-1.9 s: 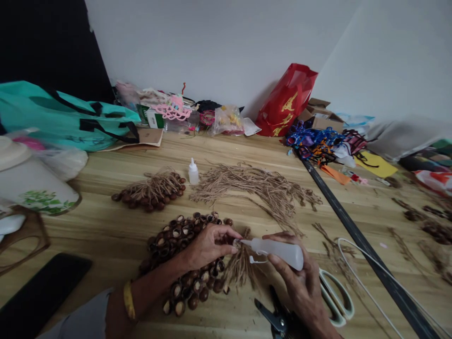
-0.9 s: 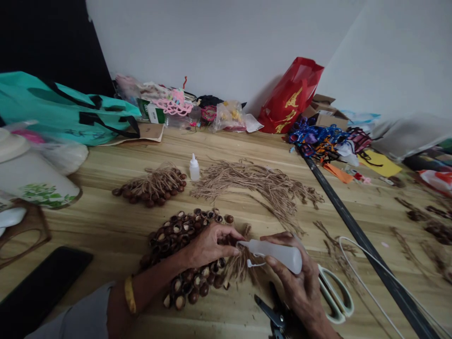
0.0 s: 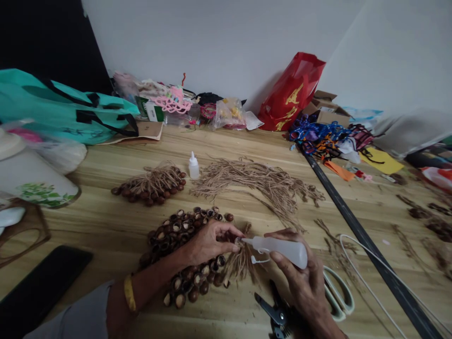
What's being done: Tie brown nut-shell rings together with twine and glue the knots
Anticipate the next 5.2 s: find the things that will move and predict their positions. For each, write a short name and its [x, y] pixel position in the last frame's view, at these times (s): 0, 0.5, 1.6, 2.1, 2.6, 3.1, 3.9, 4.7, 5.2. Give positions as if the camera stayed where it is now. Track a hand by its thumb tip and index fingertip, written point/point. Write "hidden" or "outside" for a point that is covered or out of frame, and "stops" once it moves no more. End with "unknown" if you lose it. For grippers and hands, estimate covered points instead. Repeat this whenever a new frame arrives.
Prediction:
large translucent glue bottle: [280, 250] [275, 251] [278, 253] [279, 252] [280, 253] [278, 254] [278, 252] [281, 253] [274, 257]

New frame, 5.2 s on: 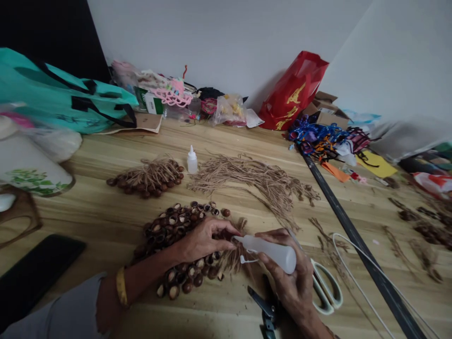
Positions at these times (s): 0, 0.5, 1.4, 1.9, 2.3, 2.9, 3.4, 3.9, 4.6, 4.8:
large translucent glue bottle: [269, 251] [269, 250] [269, 250] [271, 248] [280, 240] [265, 226] [267, 243] [265, 246] stops
brown nut-shell ring with twine knot: [232, 239] [232, 240] [234, 240] [234, 238] [232, 231] [228, 223] [230, 230] [230, 234] stops
left hand: [237, 249]/[242, 239] [237, 250]/[241, 241] [239, 254]/[241, 242] [239, 254]/[243, 241] [235, 243]/[239, 232] [232, 235]/[232, 225] [236, 241]/[237, 229] [237, 248]/[240, 235] [236, 252]/[241, 240] [236, 252]/[241, 241]
right hand: [262, 254]/[260, 242] [262, 253]/[261, 241] [258, 251]/[258, 241] [262, 250]/[263, 242] [275, 241]/[269, 237] [260, 229]/[262, 220] [261, 246]/[260, 233] [258, 249]/[257, 236] stops

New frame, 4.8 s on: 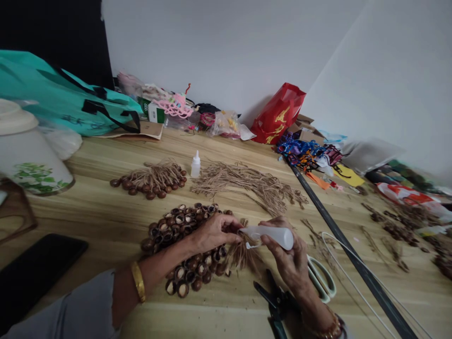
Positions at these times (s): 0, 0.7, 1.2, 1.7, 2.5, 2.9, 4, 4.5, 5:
large translucent glue bottle: [271, 235] [272, 234] [276, 230] [272, 236] [271, 237] [271, 238] [277, 232] [277, 224] [277, 226]
right hand: [264, 237]/[262, 229] [265, 236]/[264, 228] [271, 232]/[268, 225] [264, 238]/[262, 230] [264, 238]/[262, 236] [263, 239]/[261, 236] [270, 232]/[267, 227] [277, 221]/[269, 219] unknown

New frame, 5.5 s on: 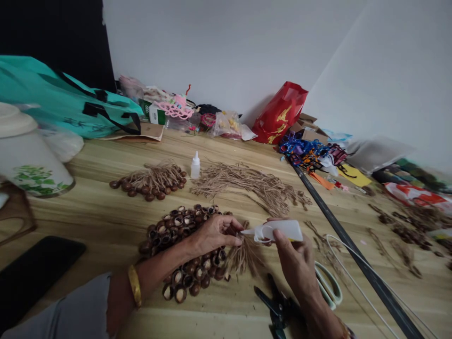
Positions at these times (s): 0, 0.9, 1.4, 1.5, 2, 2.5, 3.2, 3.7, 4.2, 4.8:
left hand: [246, 247]/[245, 236] [244, 241]/[243, 229] [245, 243]/[243, 230] [245, 244]/[243, 231] [246, 243]/[245, 231] [244, 241]/[244, 230] [243, 236]/[242, 226] [244, 238]/[239, 227] [245, 238]/[240, 228] [244, 235]/[240, 224]

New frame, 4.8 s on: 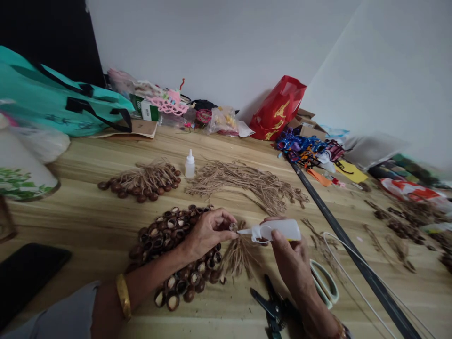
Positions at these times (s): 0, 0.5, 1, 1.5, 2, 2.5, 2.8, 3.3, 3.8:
right hand: [272, 232]/[267, 226] [271, 232]/[266, 225] [271, 231]/[266, 224] [272, 233]/[267, 226] [270, 240]/[268, 231] [270, 240]/[268, 232] [275, 241]/[274, 232] [279, 236]/[277, 228] [272, 236]/[269, 229]

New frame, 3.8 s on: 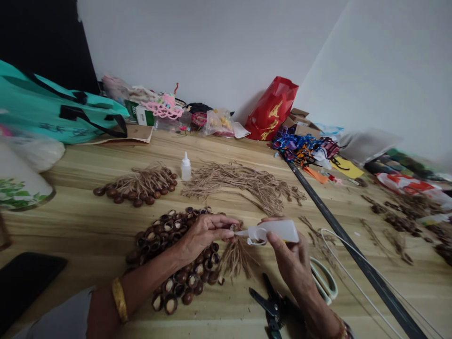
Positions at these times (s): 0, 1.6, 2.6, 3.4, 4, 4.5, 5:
large translucent glue bottle: [273, 232] [286, 220] [272, 222] [267, 225] [268, 225] [270, 225] [279, 223]
brown nut-shell ring with twine knot: [234, 228] [234, 228] [231, 221] [229, 220] [228, 220] [227, 219] [225, 215]
left hand: [237, 235]/[240, 226] [234, 233]/[240, 226] [233, 229]/[236, 218] [232, 230]/[233, 218] [232, 227]/[231, 216] [231, 227]/[228, 216] [229, 223]/[225, 214]
right hand: [267, 234]/[265, 227] [289, 217]/[280, 208] [272, 223]/[270, 217] [266, 225]/[263, 220] [267, 225]/[264, 221] [268, 226]/[266, 218] [275, 226]/[274, 217]

